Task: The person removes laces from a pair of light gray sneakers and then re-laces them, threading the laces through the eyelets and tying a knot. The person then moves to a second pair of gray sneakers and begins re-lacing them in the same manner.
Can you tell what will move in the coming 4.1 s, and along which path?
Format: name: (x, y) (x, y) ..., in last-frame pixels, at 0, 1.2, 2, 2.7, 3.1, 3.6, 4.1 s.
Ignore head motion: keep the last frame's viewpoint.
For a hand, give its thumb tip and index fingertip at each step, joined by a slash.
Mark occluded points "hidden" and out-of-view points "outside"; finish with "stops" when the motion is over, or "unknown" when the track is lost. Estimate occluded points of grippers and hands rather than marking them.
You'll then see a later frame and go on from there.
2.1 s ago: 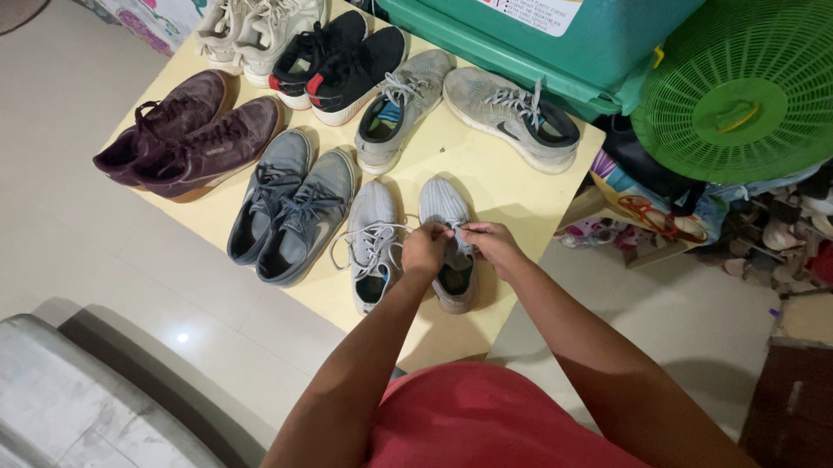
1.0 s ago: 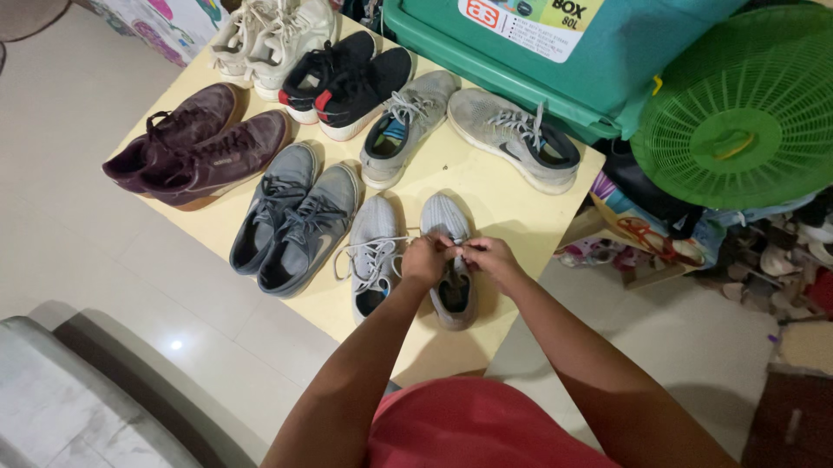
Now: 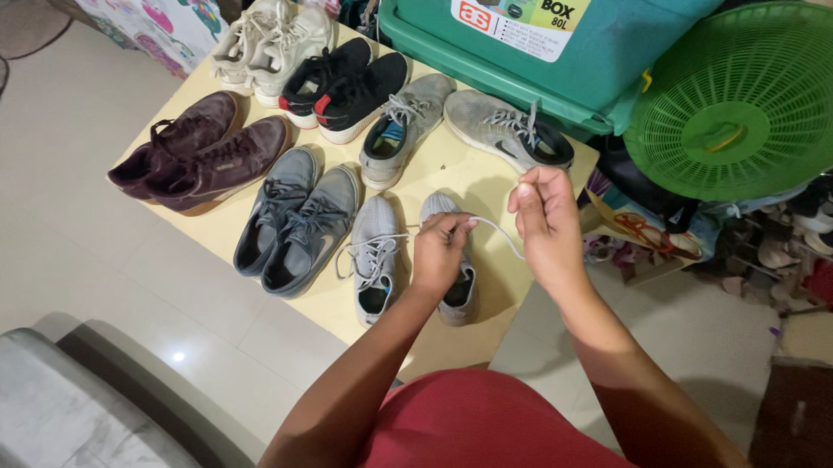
left hand: (470, 228)/(471, 224) (436, 247)/(425, 241) (440, 251)/(425, 242) (440, 253)/(434, 249) (447, 258)/(437, 249) (445, 256)/(436, 246) (422, 245)/(422, 244)
right hand: (521, 185)/(522, 179) (472, 251)/(475, 249) (519, 213)/(509, 205) (454, 250)/(452, 247) (452, 251)/(453, 238) (450, 245)/(458, 237) (473, 272)/(475, 236)

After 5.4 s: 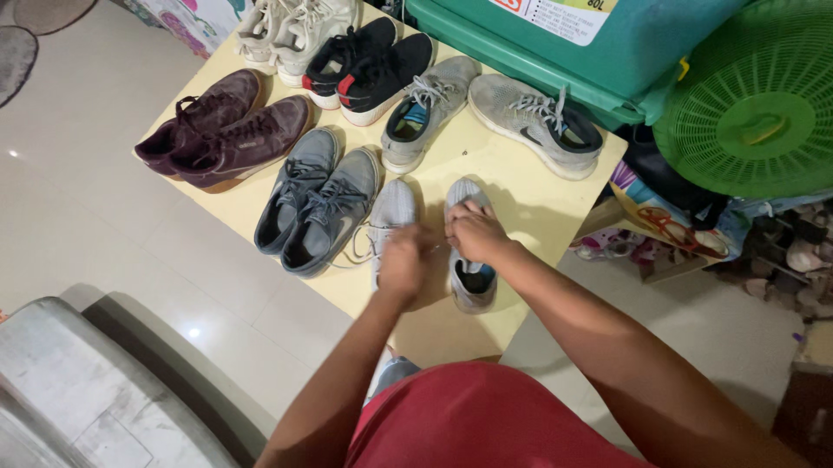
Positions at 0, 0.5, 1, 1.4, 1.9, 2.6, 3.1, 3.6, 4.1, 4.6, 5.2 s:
left hand: (426, 251)/(431, 236) (457, 177)/(470, 179) (373, 114)/(387, 121) (355, 133)/(373, 130) (468, 248)/(469, 246) (475, 243)/(473, 240) (477, 244)/(474, 240) (464, 254)/(461, 228) (452, 263)/(438, 236) (449, 257)/(446, 245) (452, 257)/(448, 246)
right hand: (455, 243)/(450, 239) (462, 202)/(463, 211) (472, 252)/(466, 261) (482, 243)/(486, 234) (485, 246)/(490, 236) (494, 242)/(488, 237) (488, 240)/(486, 237) (512, 230)/(512, 232) (647, 149)/(656, 146) (486, 239)/(478, 234) (467, 246)/(468, 243)

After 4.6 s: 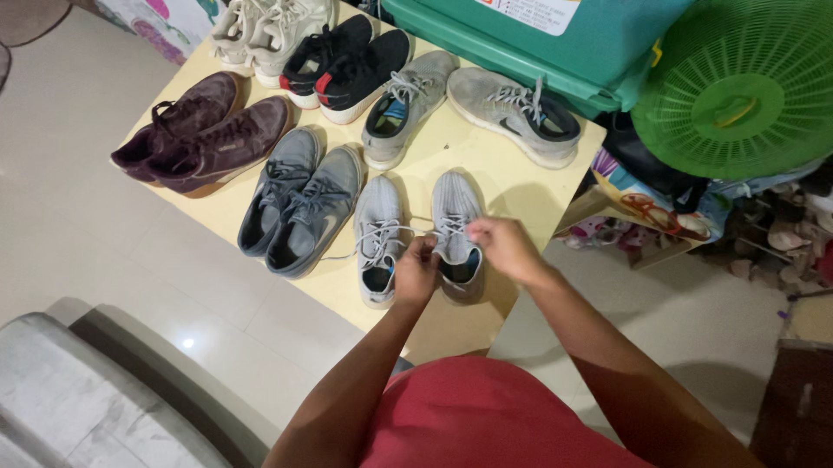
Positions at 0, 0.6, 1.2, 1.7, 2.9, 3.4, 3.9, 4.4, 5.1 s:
left hand: (436, 255)/(432, 242) (438, 254)/(434, 243) (432, 234)/(427, 240) (303, 196)/(306, 200) (445, 174)/(461, 169) (440, 193)/(439, 165) (461, 249)/(456, 244) (466, 247)/(460, 244) (466, 242)/(458, 229)
right hand: (470, 235)/(462, 230) (453, 242)/(454, 239) (451, 251)/(450, 234) (478, 264)/(492, 243) (448, 211)/(448, 216) (464, 262)/(467, 243) (483, 250)/(478, 241) (478, 254)/(474, 238) (471, 230)/(472, 230)

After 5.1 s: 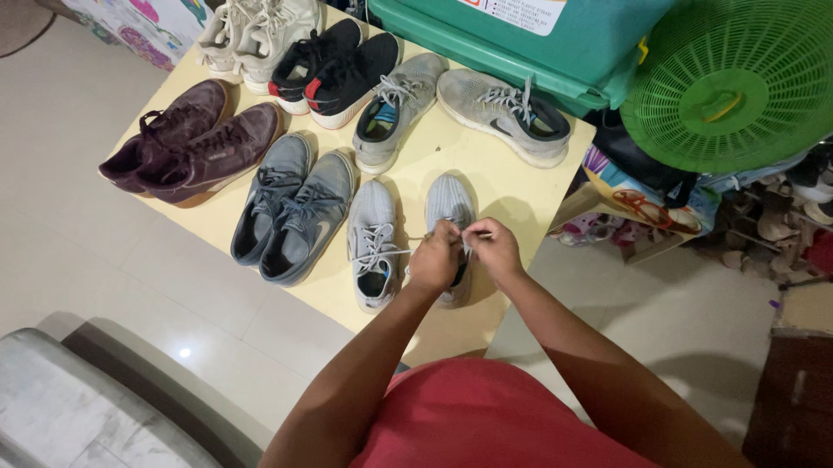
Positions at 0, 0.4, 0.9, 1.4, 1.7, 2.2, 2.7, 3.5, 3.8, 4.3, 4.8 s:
left hand: (459, 245)/(452, 232) (411, 260)/(409, 235) (385, 240)/(385, 237) (419, 226)/(428, 220) (464, 244)/(471, 236) (441, 232)/(446, 222) (448, 240)/(458, 232) (432, 230)/(440, 217) (384, 229)/(394, 225) (419, 255)/(415, 244) (429, 251)/(422, 249)
right hand: (465, 233)/(466, 233) (537, 169)/(538, 168) (525, 261)/(534, 265) (491, 226)/(492, 218) (462, 214)/(453, 204) (470, 231)/(466, 231) (472, 243)/(462, 233) (492, 213)/(496, 210) (529, 211)/(529, 213) (491, 235)/(492, 217) (493, 243)/(490, 241)

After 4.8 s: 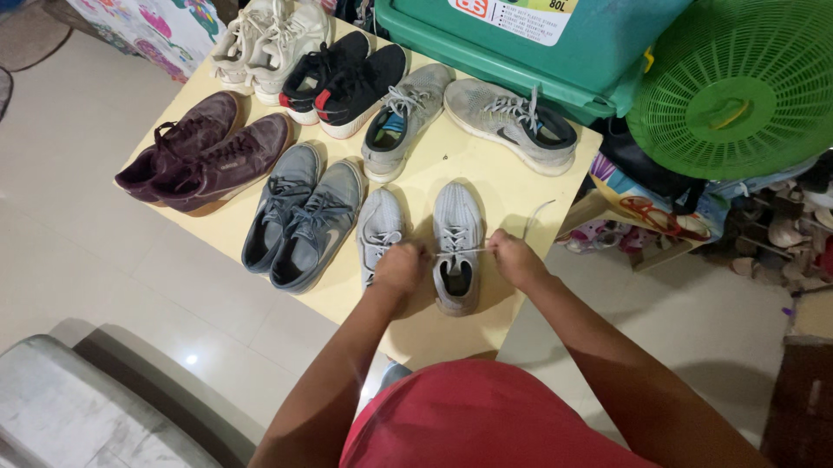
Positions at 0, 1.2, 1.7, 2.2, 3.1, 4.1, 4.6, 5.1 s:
light gray knit sneaker: (457, 246) (452, 248) (453, 248) (456, 248) (455, 248) (439, 236) (456, 199) (550, 150)
light gray knit sneaker: (380, 241) (380, 241) (380, 241) (380, 241) (381, 244) (386, 226) (397, 194) (499, 124)
gray Nike running shoe: (510, 125) (510, 125) (510, 125) (510, 125) (510, 125) (503, 131) (467, 286) (472, 259)
left hand: (430, 255)/(424, 254) (455, 233)/(455, 236) (450, 249)/(450, 243) (440, 258)/(448, 256) (401, 288)/(381, 272) (404, 260)/(402, 243) (419, 224)/(417, 207) (505, 170)/(516, 150)
right hand: (494, 247)/(491, 246) (461, 236)/(456, 229) (463, 235)/(459, 228) (479, 230)/(477, 240) (474, 277)/(476, 257) (529, 186)/(524, 172) (466, 270)/(464, 265) (544, 180)/(544, 174)

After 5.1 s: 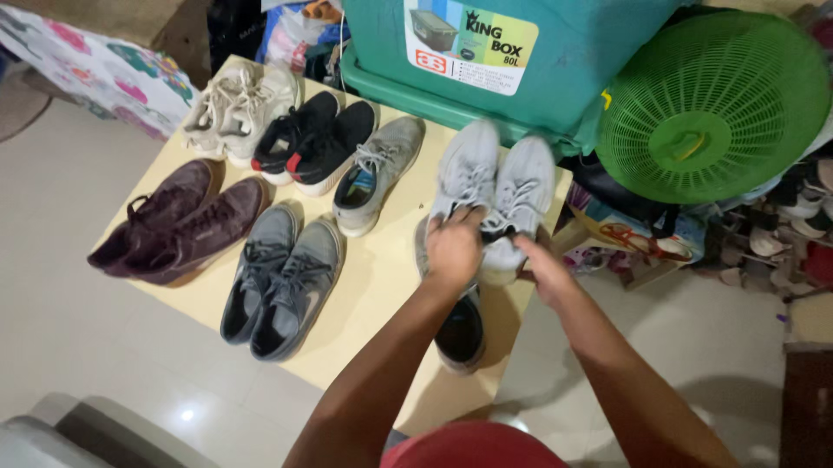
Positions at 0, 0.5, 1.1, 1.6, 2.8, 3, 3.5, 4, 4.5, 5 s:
light gray knit sneaker: (518, 205) (516, 176) stops
light gray knit sneaker: (465, 185) (471, 156) stops
gray Nike running shoe: (457, 316) (457, 316) (455, 292) (446, 284) (436, 303) stops
gray Nike running shoe: (377, 174) (377, 174) (386, 160) (369, 255) (368, 329) stops
left hand: (474, 231)/(483, 210) (472, 199)/(485, 185) (381, 209)/(367, 208) (393, 306)/(386, 299) (432, 343)/(428, 335) (426, 346)/(423, 325) (357, 342)/(353, 339) (415, 344)/(417, 324) (424, 330)/(413, 329) (334, 305)/(299, 304)
right hand: (516, 235)/(516, 225) (506, 205)/(520, 192) (441, 276)/(468, 232) (464, 312)/(467, 271) (443, 335)/(442, 314) (446, 317)/(448, 309) (522, 280)/(521, 274) (465, 309)/(460, 307) (461, 311)/(459, 305) (518, 282)/(519, 270)

